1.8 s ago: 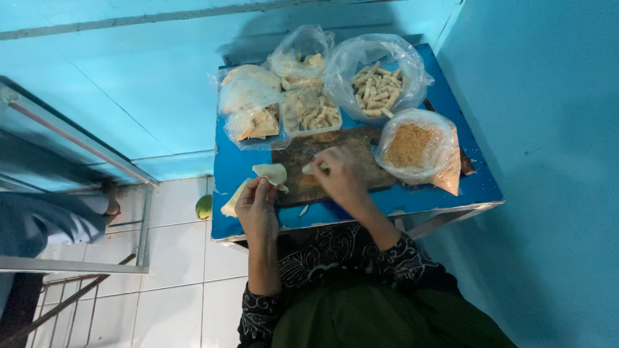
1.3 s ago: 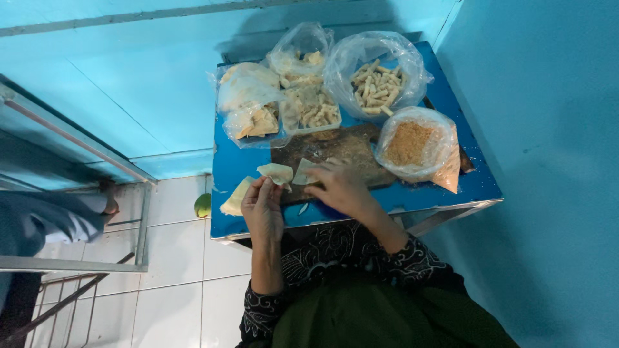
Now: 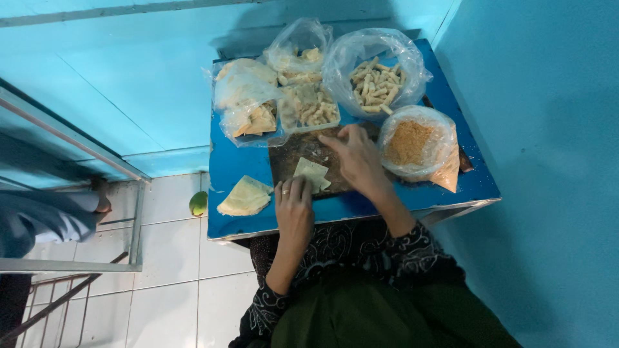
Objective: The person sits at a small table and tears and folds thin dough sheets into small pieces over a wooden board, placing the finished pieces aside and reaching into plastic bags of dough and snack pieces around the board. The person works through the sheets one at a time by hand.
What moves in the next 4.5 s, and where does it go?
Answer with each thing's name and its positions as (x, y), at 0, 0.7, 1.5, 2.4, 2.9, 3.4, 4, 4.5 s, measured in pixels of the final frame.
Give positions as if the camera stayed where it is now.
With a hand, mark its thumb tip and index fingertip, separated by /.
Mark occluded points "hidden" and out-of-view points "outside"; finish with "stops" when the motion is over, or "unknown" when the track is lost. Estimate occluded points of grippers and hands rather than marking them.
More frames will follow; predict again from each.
left hand: (305, 194)/(307, 179) (304, 200)/(310, 180) (299, 201)/(306, 179) (302, 207)/(308, 184) (305, 206)/(315, 183) (303, 202)/(309, 179) (303, 189)/(296, 185) (304, 191)/(301, 193)
right hand: (338, 154)/(320, 138) (337, 120)/(328, 116) (321, 171)/(299, 170) (317, 177)/(303, 171) (328, 149)/(330, 125) (408, 153)/(401, 133) (402, 160)/(400, 139) (316, 193)/(309, 178)

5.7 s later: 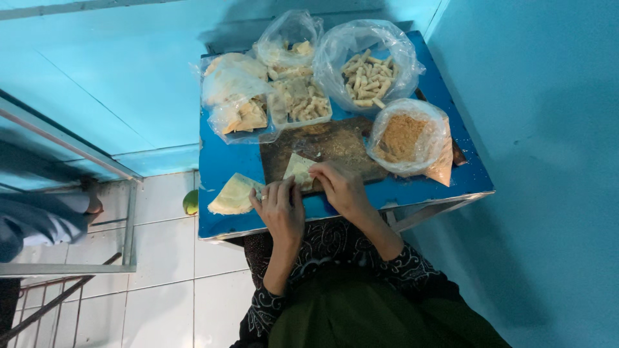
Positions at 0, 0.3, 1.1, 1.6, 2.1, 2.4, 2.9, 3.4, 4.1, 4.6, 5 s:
left hand: (296, 185)/(291, 178) (296, 184)/(290, 181) (296, 192)/(294, 185) (293, 183)/(289, 181) (292, 184)/(291, 180) (294, 179)/(291, 175) (293, 176)/(289, 168) (290, 174)/(282, 155) (289, 182)/(275, 166) (283, 179)/(272, 179) (288, 183)/(283, 181)
right hand: (315, 175)/(314, 170) (319, 175)/(318, 163) (310, 179)/(304, 172) (303, 183)/(306, 176) (298, 177)/(303, 171) (300, 177)/(303, 171) (300, 176)/(302, 169) (297, 167)/(302, 161) (297, 171)/(302, 157) (353, 92)/(351, 78) (391, 142)/(384, 113)

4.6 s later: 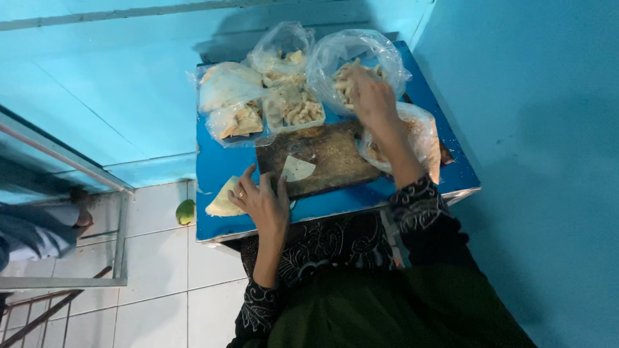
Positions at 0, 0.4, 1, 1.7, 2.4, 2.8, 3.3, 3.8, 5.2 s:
left hand: (283, 177)/(272, 177) (288, 180)/(283, 178) (282, 182)/(283, 170) (278, 178)/(278, 167) (279, 177)/(275, 166) (285, 169)/(280, 161) (288, 172)/(280, 162) (286, 172)/(282, 168) (284, 164)/(279, 160)
right hand: (347, 93)/(345, 80) (384, 139)/(377, 111) (388, 156)/(370, 128) (388, 154)/(370, 136) (289, 174)/(283, 161) (307, 161)/(303, 145) (302, 162)/(301, 144) (296, 170)/(293, 164) (292, 167)/(295, 160)

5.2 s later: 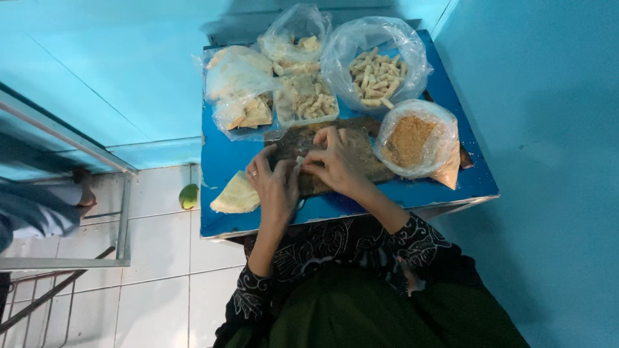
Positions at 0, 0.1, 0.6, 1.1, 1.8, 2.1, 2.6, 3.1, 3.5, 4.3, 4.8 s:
thin dough wrapper: (300, 161) (300, 160) (301, 161) (297, 162) (296, 168) (297, 182) (323, 176) (325, 175) (328, 177) (326, 182) (324, 181)
left hand: (297, 168)/(292, 163) (300, 174)/(297, 169) (296, 171)/(296, 169) (274, 177)/(266, 162) (247, 195)/(232, 182) (297, 185)/(293, 170) (316, 182)/(315, 176) (318, 180)/(314, 171) (323, 180)/(318, 170) (325, 187)/(319, 177) (323, 185)/(318, 177)
right hand: (305, 170)/(309, 164) (306, 170)/(308, 163) (306, 167)/(312, 164) (299, 149)/(300, 141) (296, 170)/(304, 162) (308, 188)/(302, 179) (330, 174)/(329, 156) (335, 175)/(329, 156) (341, 172)/(339, 159) (341, 177)/(340, 158) (338, 176)/(341, 154)

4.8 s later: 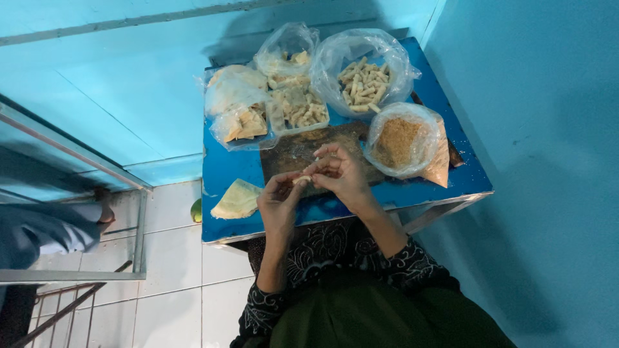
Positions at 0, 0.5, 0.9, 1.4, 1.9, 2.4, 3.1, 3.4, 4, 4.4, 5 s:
thin dough wrapper: (303, 180) (306, 152) hidden hidden hidden hidden hidden hidden hidden hidden hidden
stack of triangular dough sheets: (236, 201) (236, 201) (236, 197) (235, 200) (233, 202) (292, 170) (289, 175) (289, 176) (263, 181) (255, 183) (253, 182)
thin stack of triangular dough sheets: hidden hidden hidden (242, 212) (242, 212) (234, 204) (219, 202) stops
thin dough wrapper: hidden hidden hidden hidden hidden hidden hidden hidden (301, 137) (284, 164) (282, 164)
left hand: (302, 184)/(297, 177) (298, 186)/(285, 164) (230, 199)/(220, 189) (227, 207)/(224, 187) (234, 213)/(222, 188) (233, 212)/(216, 189) (275, 176)/(275, 166) (274, 175)/(276, 163) (241, 182)/(244, 171) (231, 189)/(232, 174) (236, 195)/(227, 175)
right hand: (314, 174)/(317, 154) (312, 143)/(312, 132) (280, 160)/(273, 136) (246, 197)/(228, 175) (243, 204)/(235, 187) (292, 175)/(289, 142) (301, 155)/(305, 135) (293, 168)/(293, 163) (308, 146)/(310, 143) (292, 165)/(289, 155) (289, 173)/(283, 163)

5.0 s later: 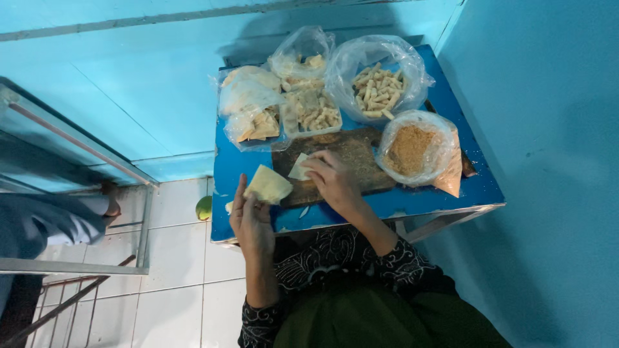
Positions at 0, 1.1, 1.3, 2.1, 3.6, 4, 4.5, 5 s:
stack of triangular dough sheets: (268, 185) (282, 182) (252, 188) (246, 197) stops
ragged thin dough wrapper: hidden (305, 171) (326, 157) (308, 171) stops
left hand: (251, 196)/(243, 176) (278, 189)/(264, 168) (246, 193)/(237, 175) (312, 191)/(307, 181) (314, 194)/(308, 182) (309, 198)/(305, 186) (308, 201)/(307, 193) (298, 198)/(295, 192)
right hand: (305, 177)/(300, 166) (309, 172)/(306, 170) (336, 149)/(332, 149) (319, 149)/(313, 137) (364, 152)/(339, 133) (444, 128)/(443, 114) (438, 126)/(450, 96) (423, 135)/(443, 106)

